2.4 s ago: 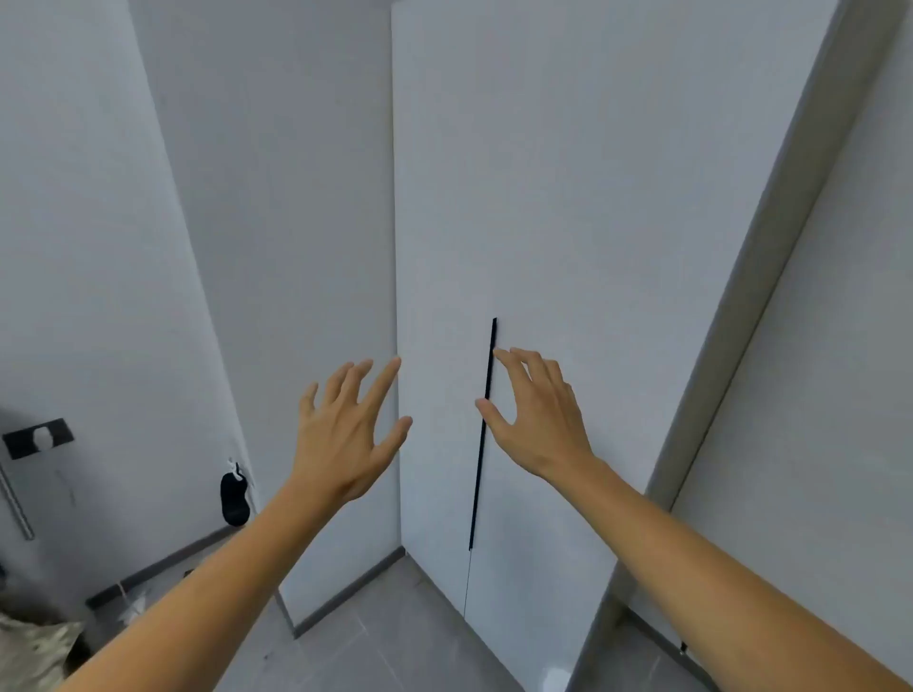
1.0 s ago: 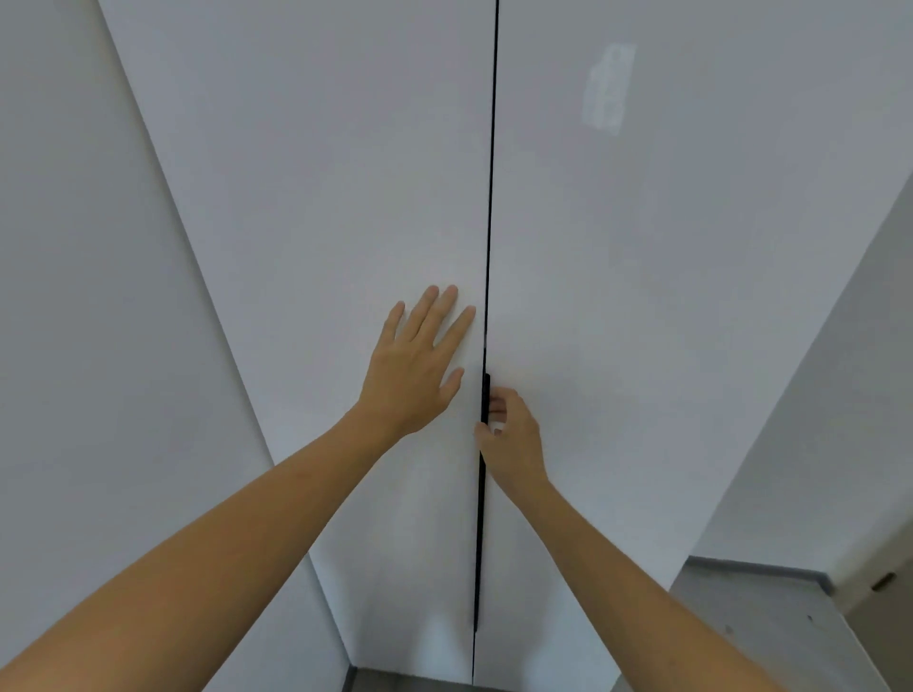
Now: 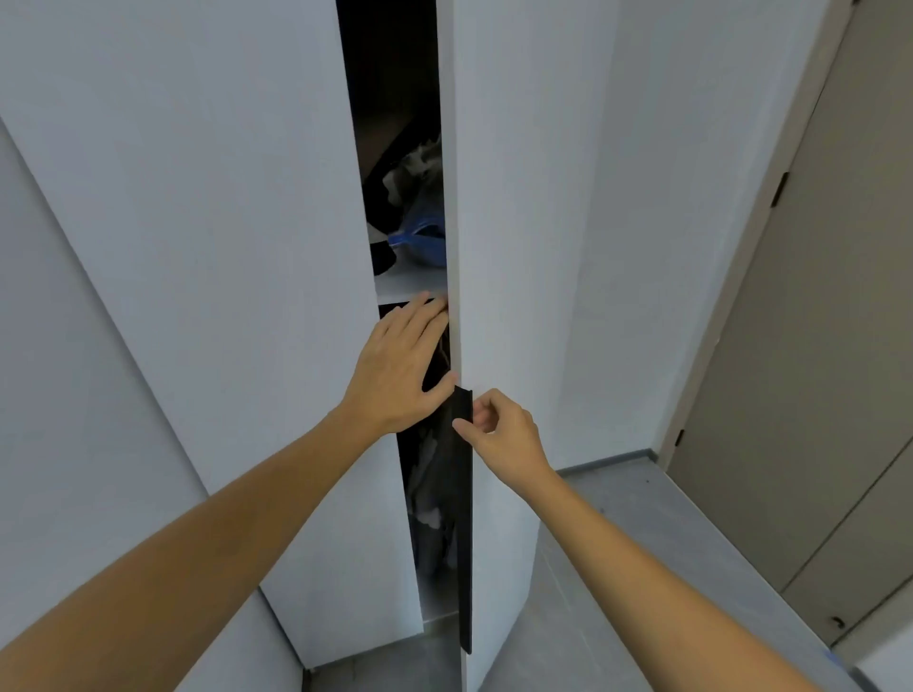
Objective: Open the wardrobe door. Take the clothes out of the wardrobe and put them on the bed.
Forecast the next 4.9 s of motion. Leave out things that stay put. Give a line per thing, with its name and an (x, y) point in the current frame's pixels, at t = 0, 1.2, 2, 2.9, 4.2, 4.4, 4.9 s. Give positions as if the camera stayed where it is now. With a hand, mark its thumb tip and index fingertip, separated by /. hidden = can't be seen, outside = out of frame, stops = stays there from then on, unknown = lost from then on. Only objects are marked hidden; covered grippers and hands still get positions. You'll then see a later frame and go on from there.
white wardrobe door with black handle: (521, 300) (635, 313) (582, 384) stops
plain white wardrobe door: (242, 285) (242, 285) (242, 287) (248, 339) (68, 418) (161, 426) (161, 426)
left hand: (455, 364)/(449, 308) (639, 385)/(647, 315) (375, 304)/(382, 273) (361, 352)/(346, 334) (53, 547)/(23, 491) (129, 540)/(106, 480) (297, 507)/(269, 474)
right hand: (456, 420)/(472, 418) (609, 490)/(624, 446) (371, 378)/(401, 342) (363, 433)/(366, 418) (173, 640)/(174, 585) (223, 607)/(230, 552) (364, 518)/(365, 454)

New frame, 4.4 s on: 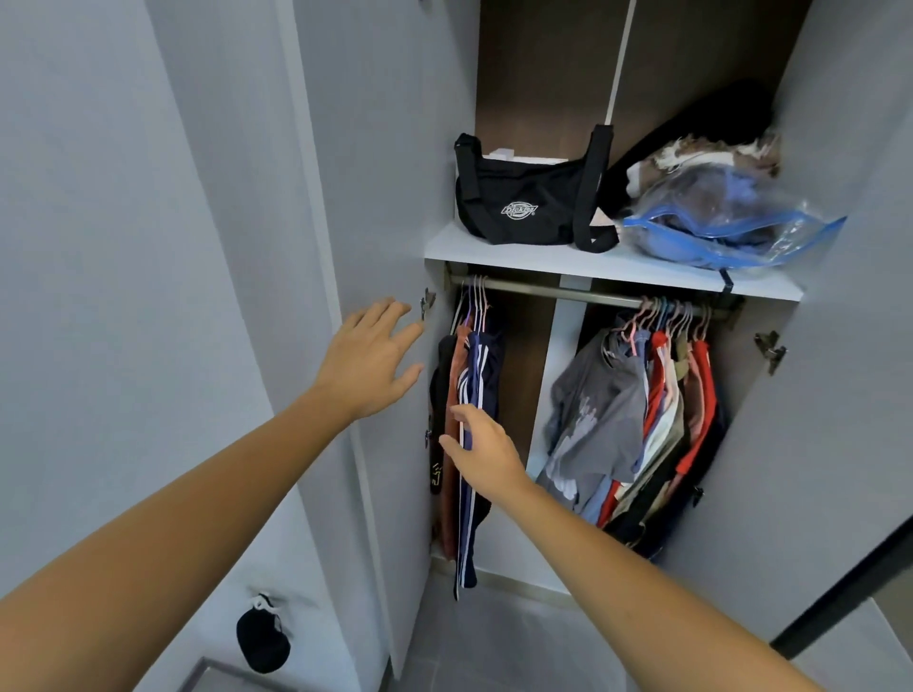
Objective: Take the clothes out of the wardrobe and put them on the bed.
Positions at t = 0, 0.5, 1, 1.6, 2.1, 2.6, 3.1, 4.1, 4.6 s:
dark navy track pants on pink hanger: (481, 435) (481, 435) (481, 435) (481, 435) (483, 436) (490, 435) (502, 443) (468, 476) (348, 681)
gray printed T-shirt on pink hanger: (592, 421) (592, 421) (592, 421) (592, 421) (586, 412) (582, 412) (573, 414) (555, 470) (530, 648)
left hand: (417, 364)/(413, 326) (509, 389)/(492, 364) (537, 399)/(519, 372) (516, 366)/(499, 346) (500, 366)/(487, 354) (504, 356)/(498, 356) (519, 352)/(513, 355) (489, 423)/(481, 435) outside
right hand: (443, 434)/(452, 407) (544, 424)/(557, 381) (596, 405)/(605, 376) (603, 380)/(623, 364) (611, 369)/(619, 369) (606, 351)/(611, 364) (587, 341)/(589, 353) (564, 409)/(580, 426) (519, 582)/(560, 598)

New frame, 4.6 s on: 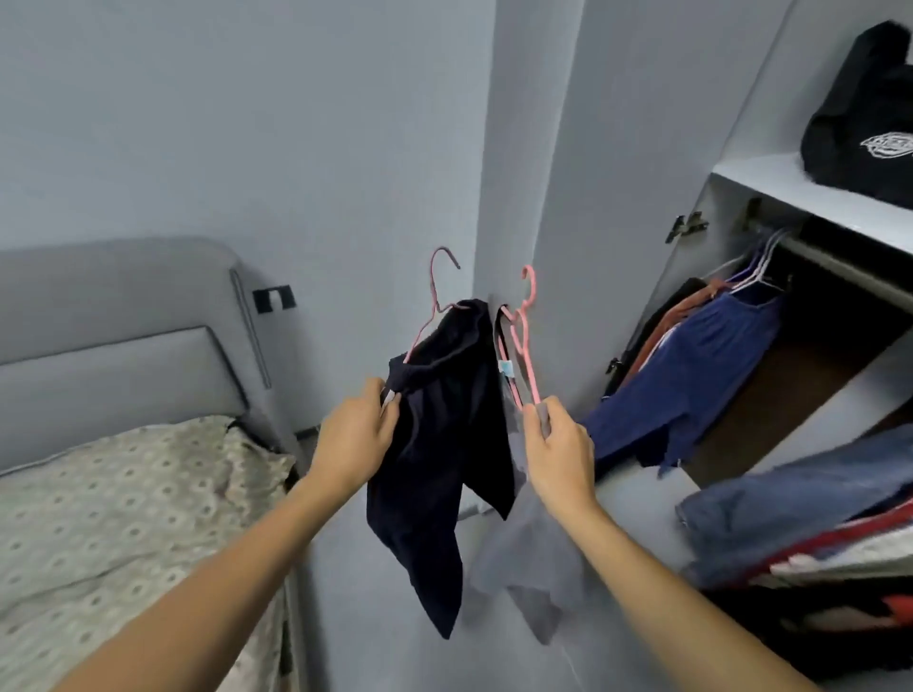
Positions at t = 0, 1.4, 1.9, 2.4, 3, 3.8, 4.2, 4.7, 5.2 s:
dark navy track pants on pink hanger: (435, 435) outside outside outside (179, 660) stops
gray printed T-shirt on pink hanger: (531, 499) (143, 584) outside outside outside outside outside outside outside
left hand: (395, 396)/(378, 408) outside outside outside outside unknown
right hand: (532, 408)/(548, 438) (34, 530)/(92, 515) outside outside outside outside outside outside outside

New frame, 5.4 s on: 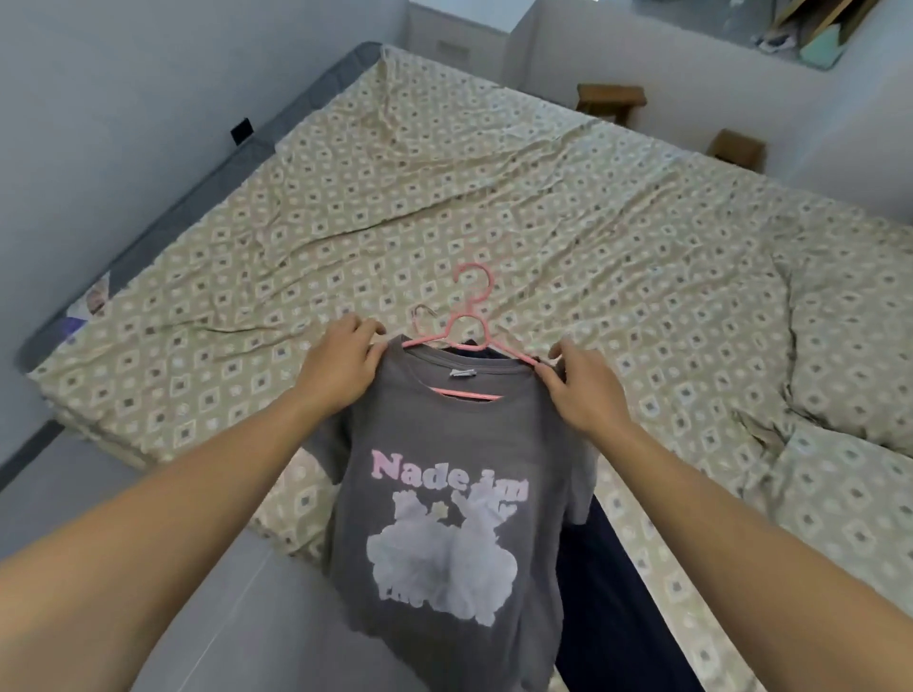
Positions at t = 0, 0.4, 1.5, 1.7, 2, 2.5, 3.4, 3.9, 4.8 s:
gray printed T-shirt on pink hanger: (449, 507) (416, 520) stops
left hand: (381, 340)/(380, 335) (365, 309)/(352, 282) unknown
right hand: (539, 364)/(551, 365) (483, 306)/(495, 281) unknown

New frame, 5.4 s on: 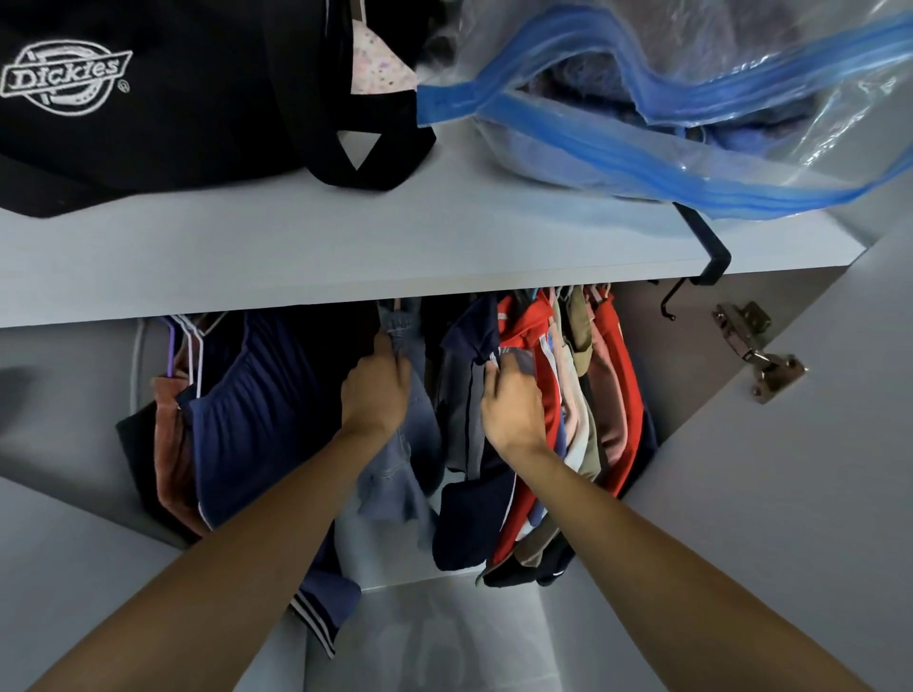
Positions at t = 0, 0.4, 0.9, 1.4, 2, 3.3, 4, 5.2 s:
blue denim jacket on hanger: (399, 442) (419, 483) (443, 532) outside hidden hidden hidden hidden
navy and gray jacket on hanger: (474, 435) (493, 459) (515, 502) outside hidden hidden hidden hidden
left hand: (395, 351)/(386, 356) (415, 338)/(404, 346) (438, 429)/(423, 441) outside unknown
right hand: (495, 361)/(495, 368) (508, 384)/(506, 387) (555, 446)/(550, 459) outside unknown

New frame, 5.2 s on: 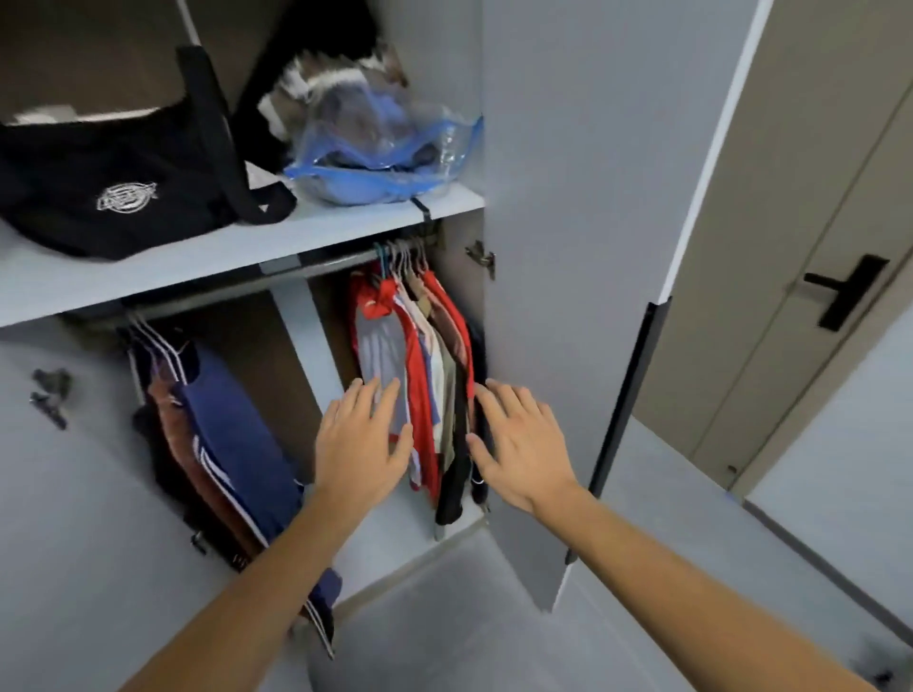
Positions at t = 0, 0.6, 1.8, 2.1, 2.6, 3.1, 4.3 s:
navy white-striped pants on white hanger: (235, 499) (235, 499) (235, 461) (246, 460) (246, 447) (264, 472) outside
blue pants on white hanger: (242, 449) (242, 449) (253, 434) (271, 421) (277, 405) (314, 435) outside
left hand: (406, 426)/(389, 388) (224, 425)/(191, 409) (205, 432)/(189, 426) (195, 417)/(179, 408) (198, 383)/(186, 387) (213, 432)/(197, 440) outside
right hand: (471, 433)/(479, 390) (287, 400)/(281, 367) (227, 390)/(209, 367) (225, 368)/(237, 374) (228, 346)/(238, 353) (255, 386)/(269, 391) outside

